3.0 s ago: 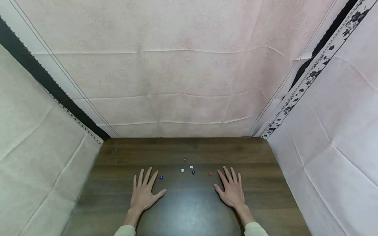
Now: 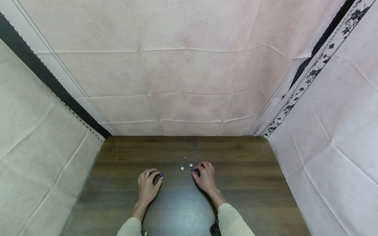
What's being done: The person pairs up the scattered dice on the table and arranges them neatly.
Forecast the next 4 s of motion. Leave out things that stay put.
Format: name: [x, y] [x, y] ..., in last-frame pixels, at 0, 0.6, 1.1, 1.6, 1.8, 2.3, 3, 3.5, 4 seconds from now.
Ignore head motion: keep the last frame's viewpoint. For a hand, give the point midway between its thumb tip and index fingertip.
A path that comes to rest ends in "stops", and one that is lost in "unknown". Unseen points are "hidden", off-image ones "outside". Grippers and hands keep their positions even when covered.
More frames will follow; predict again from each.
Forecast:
blue die: [161, 175] [161, 175] [161, 175] [162, 175] [162, 175] [162, 175] [161, 175] [164, 176] [176, 181]
blue die: [193, 170] [193, 170] [194, 171] [193, 180] [194, 184] stops
left hand: [160, 176] [161, 176] [160, 177] [160, 177] [161, 177] [161, 176] [161, 177] [163, 177] [175, 182]
right hand: [192, 171] [192, 171] [193, 172] [192, 181] [193, 185] stops

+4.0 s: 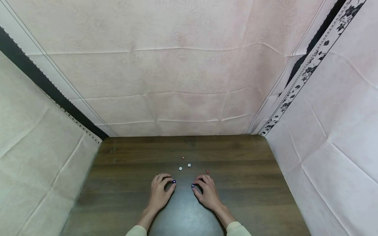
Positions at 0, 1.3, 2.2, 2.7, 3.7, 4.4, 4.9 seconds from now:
blue die: [174, 182] [189, 186] stops
left hand: [173, 183] [188, 187] stops
right hand: [191, 187] [191, 187] [191, 186] [191, 186] [191, 186] [205, 177] [208, 172]

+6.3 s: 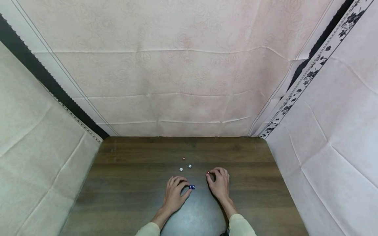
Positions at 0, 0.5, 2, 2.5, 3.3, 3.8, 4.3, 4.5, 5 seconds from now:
small red die: [209, 172] [209, 173] [198, 175] [194, 179] stops
left hand: [189, 188] [190, 188] [190, 188] [189, 188] [189, 188] [190, 188] [188, 187] [186, 184] [181, 172]
right hand: [207, 174] [207, 174] [197, 176] [193, 179] stops

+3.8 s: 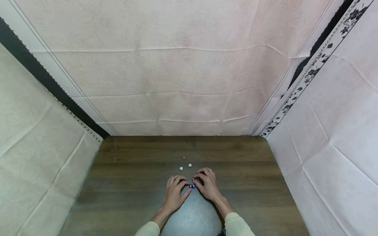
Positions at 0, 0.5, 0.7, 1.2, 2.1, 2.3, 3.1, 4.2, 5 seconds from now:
small red die: [184, 157] [184, 157] [184, 157] [184, 157] [184, 157] [184, 157] [184, 158] [185, 178] [189, 178]
left hand: [190, 187] [189, 186] [186, 183] [181, 172] [183, 159] [183, 159] [183, 159] [184, 180] [188, 180]

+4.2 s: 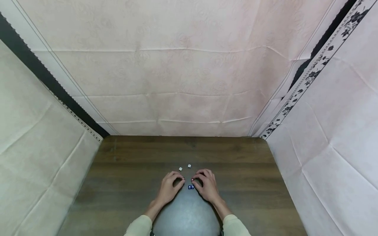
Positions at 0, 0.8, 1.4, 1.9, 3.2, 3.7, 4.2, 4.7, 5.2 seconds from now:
right hand: [191, 181] [191, 180] [191, 180] [191, 180] [195, 179] [195, 171] [191, 167] stops

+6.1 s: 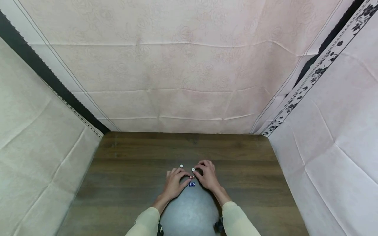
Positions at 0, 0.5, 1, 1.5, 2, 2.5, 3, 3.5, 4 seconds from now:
white die: [181, 166] [181, 166] [181, 166] [181, 166] [181, 166] [182, 166] [188, 171] stops
left hand: [190, 178] [190, 178] [189, 177] [180, 170] [180, 168] [181, 168] [187, 172] stops

